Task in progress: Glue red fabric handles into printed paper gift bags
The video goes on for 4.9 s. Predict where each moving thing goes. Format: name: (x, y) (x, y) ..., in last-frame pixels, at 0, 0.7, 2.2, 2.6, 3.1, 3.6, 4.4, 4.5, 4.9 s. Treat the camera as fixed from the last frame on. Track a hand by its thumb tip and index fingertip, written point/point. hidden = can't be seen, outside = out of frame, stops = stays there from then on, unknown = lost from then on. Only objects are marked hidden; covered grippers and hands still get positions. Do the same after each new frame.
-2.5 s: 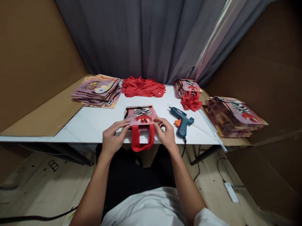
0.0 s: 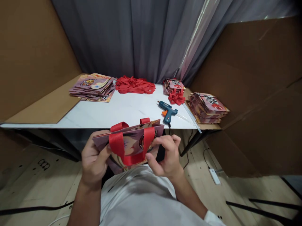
printed paper gift bag with red handles: (131, 146) (136, 164) (137, 155) stops
right hand: (148, 154)/(153, 142) (156, 121)/(155, 114) (144, 151)/(145, 146) (140, 153)/(143, 149) (138, 151)/(141, 147) (143, 148)/(145, 142) (151, 136)/(152, 132) stops

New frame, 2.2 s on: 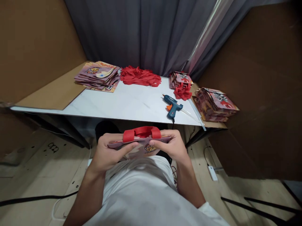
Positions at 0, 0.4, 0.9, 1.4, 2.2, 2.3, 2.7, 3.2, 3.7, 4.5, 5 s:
left hand: (138, 142)/(137, 140) (141, 144)/(140, 140) (140, 141)/(139, 139) (139, 140)/(137, 135) (139, 141)/(136, 136) (139, 140)/(136, 135) (138, 140)/(135, 135) (134, 137)/(130, 133) (133, 135)/(130, 135) (136, 136)/(132, 136) (139, 138)/(135, 137)
right hand: (147, 143)/(148, 138) (143, 144)/(145, 141) (141, 143)/(144, 139) (146, 140)/(148, 134) (154, 129)/(155, 125) (154, 129)/(155, 125) (154, 128)/(156, 126) (150, 136)/(152, 133) (153, 135)/(156, 136) (151, 135)/(156, 138) (150, 137)/(155, 140)

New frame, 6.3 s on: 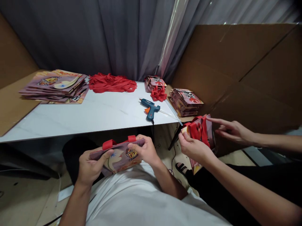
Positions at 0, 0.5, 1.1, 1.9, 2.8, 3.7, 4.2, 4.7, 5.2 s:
printed paper gift bag with red handles: (119, 156) (120, 157) (122, 156) (122, 157) (122, 149) (116, 152) (125, 158) (123, 161) (122, 160)
left hand: (114, 150)/(111, 149) (115, 150)/(112, 147) (117, 147)/(115, 143) (115, 145)/(114, 143) (112, 146)/(111, 142) (104, 143)/(101, 140) (112, 155)/(121, 153) (119, 159)/(121, 158) (119, 164)/(119, 159)
right hand: (126, 146)/(133, 147) (127, 144)/(133, 145) (128, 142)/(130, 140) (129, 141)/(133, 141) (113, 164)/(107, 146) (127, 154)/(117, 141) (118, 163)/(114, 162) (119, 166)/(115, 165) (116, 169)/(115, 166)

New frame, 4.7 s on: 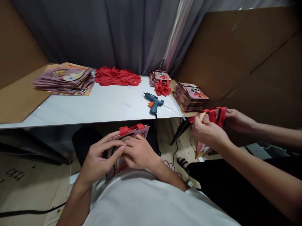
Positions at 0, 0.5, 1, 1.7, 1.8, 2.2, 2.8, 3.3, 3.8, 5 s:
left hand: (122, 146)/(125, 145) (123, 151)/(122, 147) (122, 144)/(121, 144) (114, 141)/(110, 145) (100, 135)/(96, 140) (103, 138)/(110, 138) (100, 171)/(114, 139) (129, 149)/(128, 142) (128, 144)/(125, 137) (126, 143)/(124, 137)
right hand: (122, 153)/(119, 152) (120, 156)/(119, 153) (121, 154)/(116, 153) (138, 132)/(141, 130) (138, 133)/(142, 131) (136, 137)/(139, 133) (146, 163)/(140, 142) (139, 137)/(140, 133) (142, 128)/(141, 126) (137, 151)/(139, 150)

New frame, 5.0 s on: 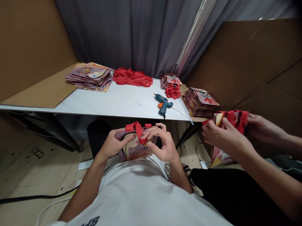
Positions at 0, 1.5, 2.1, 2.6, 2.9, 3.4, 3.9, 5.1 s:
printed paper gift bag with red handles: (135, 143) (128, 135) (129, 134) (131, 135) (130, 134) (132, 133) (133, 134) (134, 135)
left hand: (137, 136)/(134, 131) (125, 147)/(125, 143) (124, 145)/(124, 142) (125, 142)/(125, 140) (125, 140)/(128, 139) (126, 138)/(130, 134) (128, 140)/(132, 138) (130, 141)/(132, 139)
right hand: (147, 143)/(149, 143) (148, 139)/(150, 140) (149, 135)/(146, 135) (151, 135)/(147, 134) (151, 135)/(146, 134) (149, 135)/(145, 133) (151, 134)/(148, 135) (149, 136)/(145, 138)

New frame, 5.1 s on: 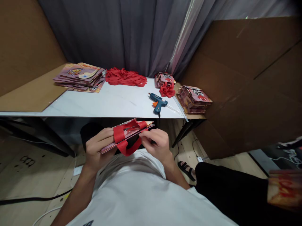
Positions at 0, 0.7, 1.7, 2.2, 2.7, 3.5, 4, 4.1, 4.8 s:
printed paper gift bag with red handles: (127, 135) (127, 134) (128, 135) (128, 135) (128, 135) (125, 134) (121, 133) (121, 133) (125, 134)
left hand: (123, 141)/(124, 139) (123, 143)/(124, 138) (122, 143)/(125, 139) (123, 143)/(126, 138) (125, 142)/(127, 139) (122, 145)/(121, 144) (124, 148)/(123, 146) (124, 148)/(123, 147) (123, 148)/(123, 144)
right hand: (143, 135)/(139, 138) (144, 133)/(142, 133) (145, 133)/(143, 134) (150, 132)/(148, 134) (145, 133)/(143, 134) (146, 132)/(144, 133) (145, 133)/(144, 132) (145, 133)/(144, 133) (147, 132)/(147, 131)

